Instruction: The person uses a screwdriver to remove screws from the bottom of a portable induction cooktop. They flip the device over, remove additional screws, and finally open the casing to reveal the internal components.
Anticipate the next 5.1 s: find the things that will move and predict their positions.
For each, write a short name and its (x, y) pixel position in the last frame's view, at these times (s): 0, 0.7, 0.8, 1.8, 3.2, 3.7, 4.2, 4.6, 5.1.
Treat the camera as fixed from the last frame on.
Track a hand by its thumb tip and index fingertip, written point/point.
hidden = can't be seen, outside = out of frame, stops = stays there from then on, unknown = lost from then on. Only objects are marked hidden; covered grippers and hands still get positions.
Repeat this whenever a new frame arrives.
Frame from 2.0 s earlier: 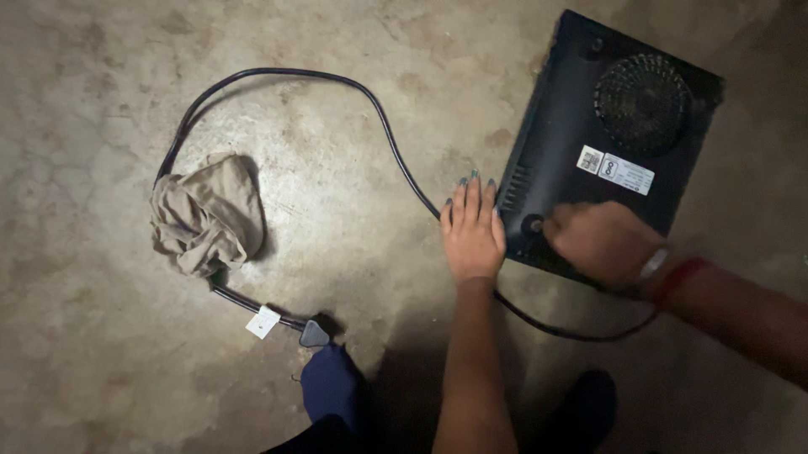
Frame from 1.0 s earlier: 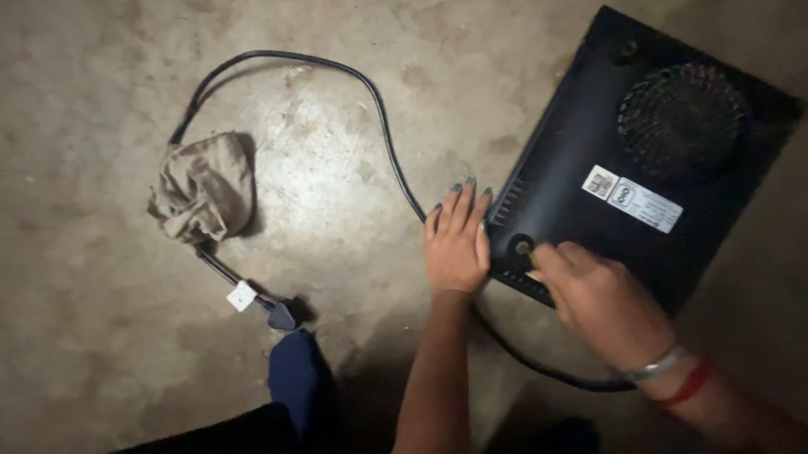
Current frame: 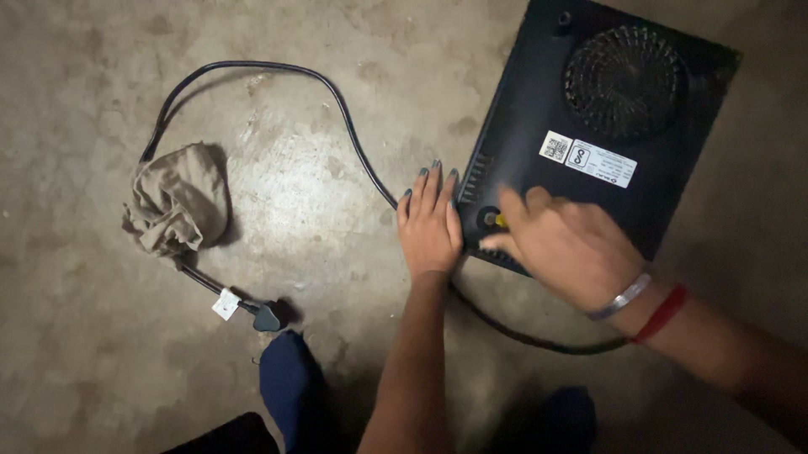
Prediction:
yellow screwdriver: (501, 221) (496, 224) (499, 226) (518, 201) (505, 207) (501, 208) stops
right hand: (499, 247)/(523, 209) (502, 238)/(521, 228) (516, 236)/(498, 223) (515, 220)/(515, 198) (513, 220)/(505, 200) (509, 222)/(498, 200) (511, 217)/(496, 212) (508, 237)/(482, 224) (494, 239)/(497, 215)

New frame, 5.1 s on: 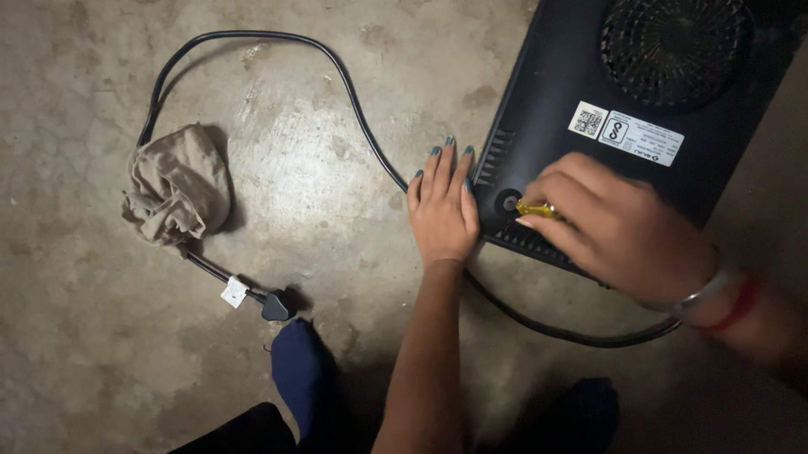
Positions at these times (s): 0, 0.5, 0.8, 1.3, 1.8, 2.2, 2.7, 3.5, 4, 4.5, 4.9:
black portable induction cooktop with power cord: (636, 116) (636, 116) (636, 116) (636, 116) (636, 116) (636, 116) (636, 116) (687, 83) (704, 83) outside hidden
yellow screwdriver: (534, 208) (534, 208) (530, 211) (528, 210) (553, 187) outside outside outside stops
left hand: (465, 190)/(467, 153) (466, 189)/(467, 151) (467, 185)/(468, 148) (465, 185)/(466, 146) (468, 184)/(469, 143) (464, 174)/(464, 134) (459, 177)/(451, 141) (497, 156)/(487, 132) (493, 146)/(487, 125) (485, 157)/(481, 126) (379, 224)/(377, 202)
right hand: (525, 232)/(529, 204) (526, 219)/(536, 200) (529, 222)/(538, 203) (530, 221)/(541, 204) (540, 190)/(545, 173) outside (774, 170)/(804, 161) (769, 108)/(721, 154) (748, 124)/(744, 139) (766, 160)/outside (592, 135)/outside

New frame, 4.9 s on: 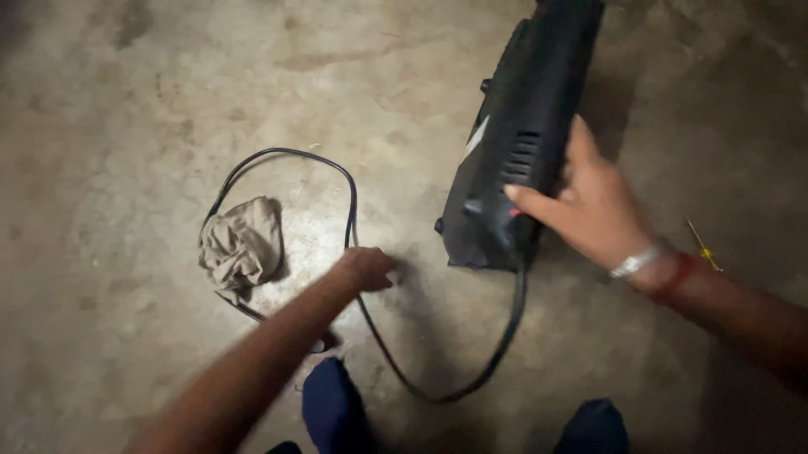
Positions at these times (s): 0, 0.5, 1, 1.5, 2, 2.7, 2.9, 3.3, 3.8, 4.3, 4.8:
black portable induction cooktop with power cord: (518, 139) (436, 117) (452, 157) (455, 166) (446, 147) (505, 107) (508, 98) (602, 101) (661, 115) (698, 109) (659, 75)
left hand: (388, 287)/(387, 272) (412, 128)/(435, 136) (384, 179)/(386, 188) (383, 187)/(381, 195) (399, 174)/(384, 185) (521, 106)/(526, 123) (535, 101)/(529, 128) (510, 132)/(513, 142) (496, 184)/(494, 173) (514, 245)/(497, 231) (662, 119)/(594, 62)
right hand: (514, 191)/(556, 112) (377, 181)/(418, 126) (483, 222)/(528, 190) (518, 231)/(553, 198) (496, 226)/(528, 198) (533, 178)/(561, 123) (523, 185)/(545, 137) (622, 156)/(647, 132) (685, 140)/(695, 148) (698, 125)/(693, 114) (605, 132)/(612, 112)

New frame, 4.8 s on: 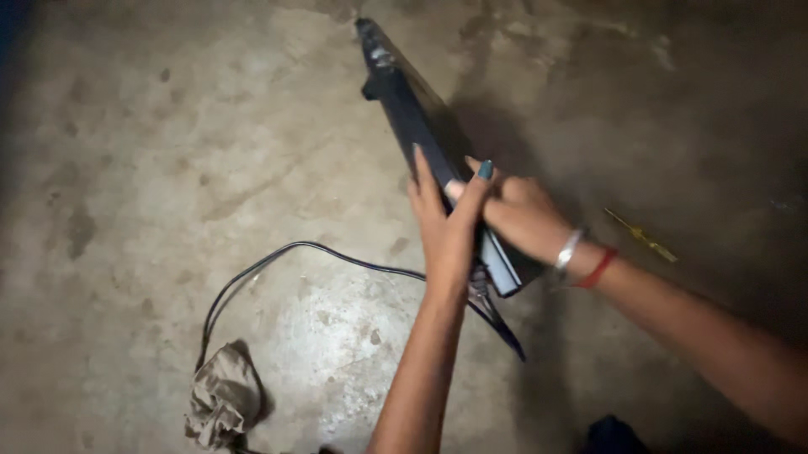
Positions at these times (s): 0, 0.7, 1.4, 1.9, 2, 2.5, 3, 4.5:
black portable induction cooktop with power cord: (444, 161) (450, 170) (426, 207) (425, 215) (420, 220) (420, 222) (424, 220) (415, 216)
left hand: (484, 179)/(420, 146) (464, 217)/(410, 157) (393, 265)/(361, 230) (378, 268)/(344, 246) (408, 261)/(369, 235) (522, 251)/(496, 216) (535, 272)/(511, 227) (466, 280)/(474, 246)
right hand: (464, 192)/(474, 163) (539, 215)/(542, 206) (483, 261)/(498, 218) (511, 236)/(530, 206) (519, 225)/(528, 223) (526, 229)/(530, 259) (527, 227)/(525, 249) (480, 217)/(469, 231)

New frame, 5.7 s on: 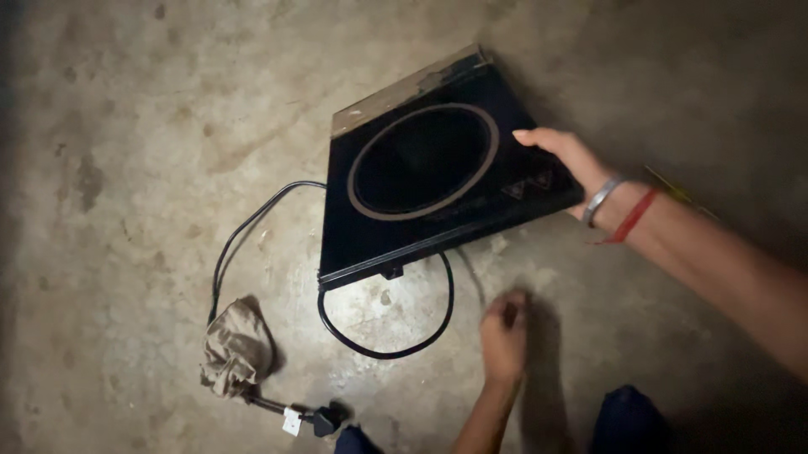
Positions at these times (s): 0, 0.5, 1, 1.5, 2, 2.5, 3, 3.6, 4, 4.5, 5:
black portable induction cooktop with power cord: (432, 164) (451, 153) (467, 170) (480, 170) (479, 178) (464, 152) (471, 131) (618, 138) (546, 169) (507, 189) (510, 190)
left hand: (520, 309)/(522, 297) (525, 240)/(527, 238) (427, 328)/(431, 323) (413, 285)/(412, 277) (385, 246)/(389, 258) (425, 221)/(391, 229) (461, 212)/(420, 231) (495, 192)/(490, 188) (442, 220)/(436, 234) (407, 254)/(407, 244) (410, 256)/(409, 239)
right hand: (522, 134)/(507, 149) (541, 134)/(524, 147) (549, 182)/(539, 198) (569, 162)/(556, 187) (574, 192)/(544, 207) (531, 212)/(529, 228) (522, 213)/(516, 233) (671, 74)/(708, 44) (596, 156)/(630, 104) (544, 187)/(586, 141) (551, 193)/(596, 167)

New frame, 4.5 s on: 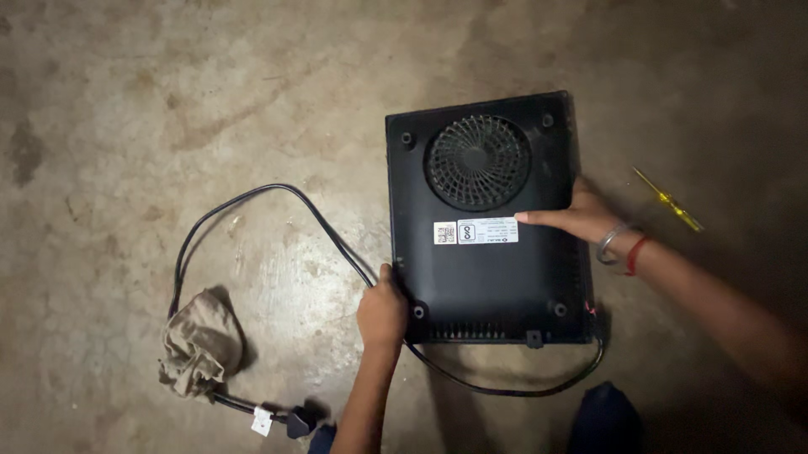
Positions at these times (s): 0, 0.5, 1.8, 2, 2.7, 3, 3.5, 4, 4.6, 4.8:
yellow screwdriver: (667, 199) (667, 199) (667, 199) (667, 199) (673, 197) (640, 202) (625, 228) (613, 224) (594, 223) (586, 219)
left hand: (389, 285)/(389, 274) (393, 286)/(391, 269) (560, 235)/(539, 196) (560, 236)/(540, 195) (558, 232)/(538, 194) (583, 266)/(557, 220) (490, 289)/(476, 251) (435, 265)/(410, 240) (456, 237)/(418, 214) (457, 236)/(419, 215)
right hand: (524, 220)/(558, 178) (530, 226)/(567, 202) outside outside (679, 204)/(698, 201) (646, 214)/(658, 203) (654, 242)/(638, 218) (657, 236)/(632, 220) (621, 230)/(616, 230) (601, 233)/(600, 238)

